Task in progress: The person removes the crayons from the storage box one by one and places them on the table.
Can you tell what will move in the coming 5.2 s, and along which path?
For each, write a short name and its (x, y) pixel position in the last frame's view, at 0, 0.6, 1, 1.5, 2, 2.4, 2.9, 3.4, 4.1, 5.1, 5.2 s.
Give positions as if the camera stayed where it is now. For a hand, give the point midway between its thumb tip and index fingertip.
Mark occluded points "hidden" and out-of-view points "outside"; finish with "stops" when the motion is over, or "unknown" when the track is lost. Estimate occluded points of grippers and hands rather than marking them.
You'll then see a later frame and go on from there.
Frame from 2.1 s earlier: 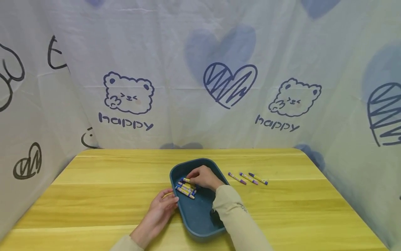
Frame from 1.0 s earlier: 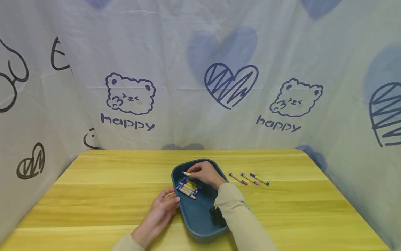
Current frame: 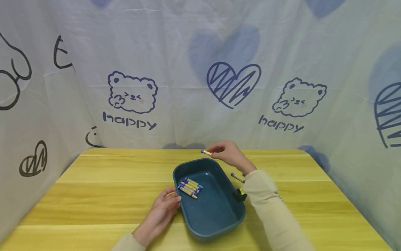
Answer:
pink crayon with yellow wrapper: (209, 153) (232, 156) (241, 160) (256, 169) (266, 176) (268, 178) stops
right hand: (207, 152) (230, 154) (238, 158) (252, 165) (261, 171) (263, 173) (264, 175) (264, 174) (264, 171) (226, 150) (221, 151)

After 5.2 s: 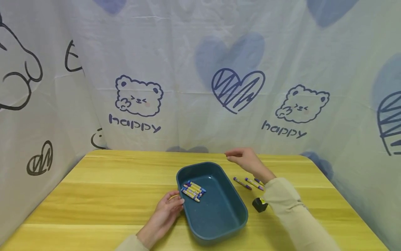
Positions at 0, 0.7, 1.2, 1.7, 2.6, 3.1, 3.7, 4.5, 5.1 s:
light blue crayon with yellow wrapper: (197, 186) (197, 186) (197, 186) (197, 186) (195, 185) (195, 183) (195, 176) (207, 159) (227, 157)
right hand: (224, 154) (202, 164) (196, 171) (196, 177) (194, 182) (194, 179) (194, 173) (206, 157) (225, 154)

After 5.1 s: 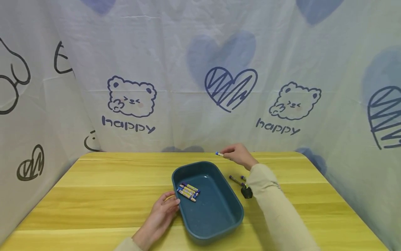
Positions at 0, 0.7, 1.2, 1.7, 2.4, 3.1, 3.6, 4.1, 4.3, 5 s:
light blue crayon with yellow wrapper: (222, 155) (247, 164) (261, 170) (272, 176) (277, 180) (278, 181) stops
right hand: (220, 153) (243, 160) (257, 167) (267, 173) (272, 176) (272, 176) (275, 171) (258, 157) (249, 156) (210, 160)

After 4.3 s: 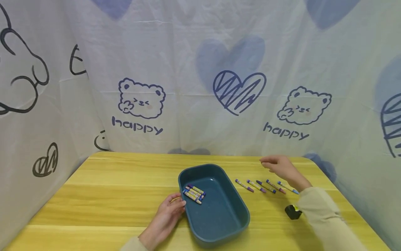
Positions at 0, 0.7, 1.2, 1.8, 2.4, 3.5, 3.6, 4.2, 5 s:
purple crayon with yellow wrapper: (197, 190) (197, 190) (197, 190) (197, 190) (196, 189) (196, 184) (196, 184) (197, 178) (216, 162)
right hand: (256, 160) (217, 163) (203, 167) (197, 176) (197, 185) (196, 182) (196, 182) (196, 176) (213, 160)

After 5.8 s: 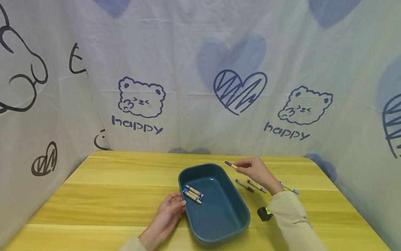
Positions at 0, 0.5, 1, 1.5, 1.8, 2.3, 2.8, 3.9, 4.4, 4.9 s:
purple crayon with yellow wrapper: (236, 167) (251, 176) (261, 187) (268, 197) (272, 200) stops
right hand: (232, 164) (245, 175) (257, 184) (262, 192) (265, 195) (266, 196) (266, 197) (261, 184) (243, 171) (216, 166)

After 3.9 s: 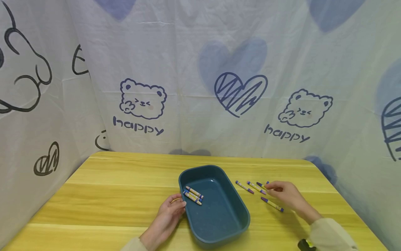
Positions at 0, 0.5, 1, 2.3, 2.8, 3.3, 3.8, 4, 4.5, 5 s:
pale peach crayon with yellow wrapper: (194, 192) (194, 192) (194, 192) (194, 192) (194, 192) (194, 192) (194, 191) (195, 188) (194, 182) (193, 177)
right hand: (261, 186) (243, 173) (217, 167) (196, 178) (195, 184) (193, 188) (193, 187) (195, 184) (194, 179) (192, 173)

